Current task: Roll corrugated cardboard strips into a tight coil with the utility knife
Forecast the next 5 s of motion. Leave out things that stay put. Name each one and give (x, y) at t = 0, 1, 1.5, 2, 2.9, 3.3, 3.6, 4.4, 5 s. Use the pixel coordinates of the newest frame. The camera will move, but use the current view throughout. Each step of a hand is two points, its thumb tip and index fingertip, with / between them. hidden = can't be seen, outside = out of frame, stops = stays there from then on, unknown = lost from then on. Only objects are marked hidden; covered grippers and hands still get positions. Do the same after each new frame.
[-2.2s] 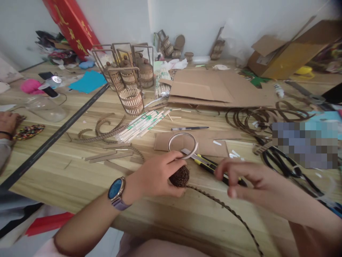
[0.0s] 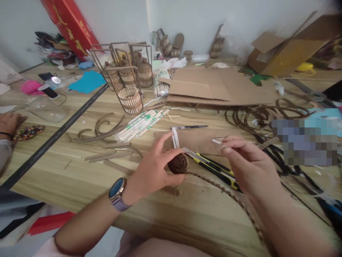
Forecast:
corrugated cardboard coil: (178, 163) (187, 174) (189, 177) (190, 180) (191, 181) (197, 181) (191, 179) (187, 171) (187, 172)
short white tape piece: (223, 146) (200, 169) (199, 168) (198, 176) (198, 181) (202, 184) (197, 172) (193, 167) (192, 168)
left hand: (184, 176)/(184, 154) (199, 190)/(199, 168) (201, 194)/(198, 172) (203, 197)/(199, 175) (196, 191)/(193, 183) (193, 184)/(200, 178) (197, 187)/(199, 167) (194, 179)/(192, 159) (192, 178)/(190, 160)
right hand: (224, 147)/(225, 148) (200, 168)/(196, 165) (197, 170)/(198, 165) (199, 168)/(200, 167) (195, 171)/(191, 154) (196, 171)/(190, 162) (194, 173)/(192, 157) (200, 171)/(196, 173) (198, 170)/(193, 174)

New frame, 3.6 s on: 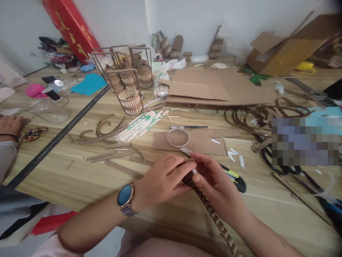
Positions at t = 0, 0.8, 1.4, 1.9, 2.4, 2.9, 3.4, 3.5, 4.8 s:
corrugated cardboard coil: (189, 178) (186, 170) (185, 171) (186, 172) (187, 173) (188, 175) (188, 178) (187, 177) (187, 163)
short white tape piece: (194, 171) (190, 165) (189, 166) (190, 166) (191, 167) (193, 170) (229, 155) (224, 158) (224, 158)
left hand: (195, 186)/(197, 166) (192, 178)/(190, 158) (190, 178)/(188, 160) (191, 179)/(190, 160) (191, 178)/(190, 160) (189, 178)/(194, 161) (195, 186)/(196, 164) (195, 188)/(195, 164) (185, 163)/(182, 156)
right hand: (192, 172)/(190, 156) (198, 170)/(194, 172) (196, 169)/(192, 173) (198, 170)/(193, 175) (199, 169)/(194, 174) (200, 171)/(198, 178) (234, 149)/(234, 148) (246, 147)/(245, 146) (193, 166)/(197, 182)

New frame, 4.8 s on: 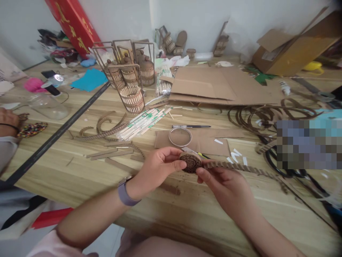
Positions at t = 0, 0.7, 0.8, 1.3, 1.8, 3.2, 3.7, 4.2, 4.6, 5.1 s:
corrugated cardboard coil: (190, 163) (191, 169) (191, 171) (193, 173) (193, 171) (191, 170) (193, 174) (187, 168) stops
left hand: (189, 163)/(185, 156) (189, 168)/(190, 163) (189, 170)/(189, 167) (191, 172)/(192, 165) (190, 169)/(194, 167) (189, 170)/(192, 167) (190, 176)/(191, 175) (190, 171)/(191, 154) (202, 187)/(194, 153) (192, 181)/(198, 158)
right hand: (197, 167)/(200, 183) (198, 171)/(198, 180) (198, 171)/(197, 179) (199, 172)/(198, 179) (203, 168)/(203, 177) (200, 172)/(199, 181) (201, 174)/(197, 183) (198, 172)/(198, 180) (203, 174)/(200, 184) (203, 178)/(200, 175)

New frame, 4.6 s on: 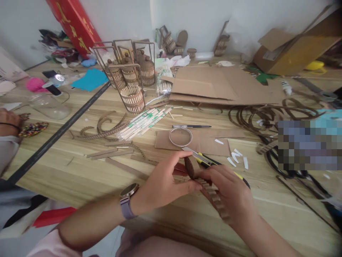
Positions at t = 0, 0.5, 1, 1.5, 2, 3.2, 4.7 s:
corrugated cardboard coil: (191, 168) (188, 168) (193, 177) (189, 173) (188, 174) (186, 181) (187, 193)
thin white tape roll: (181, 136) (181, 136) (181, 136) (181, 136) (181, 136) (186, 150) (191, 160)
left hand: (203, 187)/(194, 153) (192, 181)/(198, 158) (192, 188)/(205, 167) (198, 186)/(201, 162) (202, 191)/(201, 165) (194, 205)/(201, 172) (190, 215)/(200, 187)
right hand: (203, 174)/(200, 184) (204, 178)/(200, 176) (204, 172)/(203, 177) (194, 173)/(196, 172) (191, 177)/(195, 172) (200, 153)/(202, 131) (219, 149)/(207, 143)

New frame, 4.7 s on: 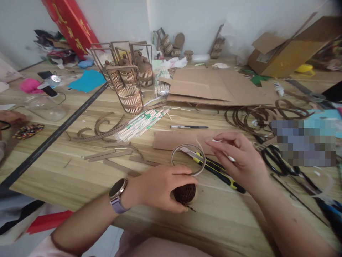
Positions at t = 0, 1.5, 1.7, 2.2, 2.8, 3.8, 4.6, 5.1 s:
corrugated cardboard coil: (185, 193) (183, 189) (184, 187) (185, 168) (186, 169) (187, 171) stops
thin white tape roll: (189, 160) (187, 156) (187, 153) (195, 143) stops
short white tape piece: (201, 146) (219, 132) (193, 146) (210, 168) (197, 171) (196, 169) (195, 170) (195, 172)
left hand: (189, 215)/(198, 186) (192, 218)/(199, 184) (191, 213)/(198, 182) (196, 188)/(193, 157) (198, 192)/(195, 157) (201, 197)/(198, 159) (199, 192)/(196, 156) (199, 192)/(196, 157)
right hand: (216, 149)/(204, 143) (220, 158)/(218, 135) (205, 161)/(192, 152) (212, 165)/(208, 163) (198, 169)/(199, 167) (194, 173)/(197, 167) (194, 175)/(194, 168) (189, 182)/(188, 164)

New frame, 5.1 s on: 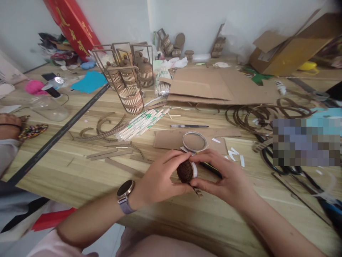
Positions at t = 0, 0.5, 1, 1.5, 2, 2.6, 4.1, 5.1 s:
left hand: (199, 190)/(195, 155) (193, 183)/(193, 154) (194, 185)/(191, 157) (190, 179)/(188, 153) (186, 169)/(191, 159) (186, 169)/(192, 160) (186, 172)/(192, 161) (185, 167)/(191, 158)
right hand: (189, 180)/(188, 162) (198, 164)/(195, 161) (191, 174)/(187, 165) (199, 161)/(195, 160) (192, 162)/(197, 170) (191, 162)/(197, 171) (192, 165)/(194, 171) (191, 161)/(193, 168)

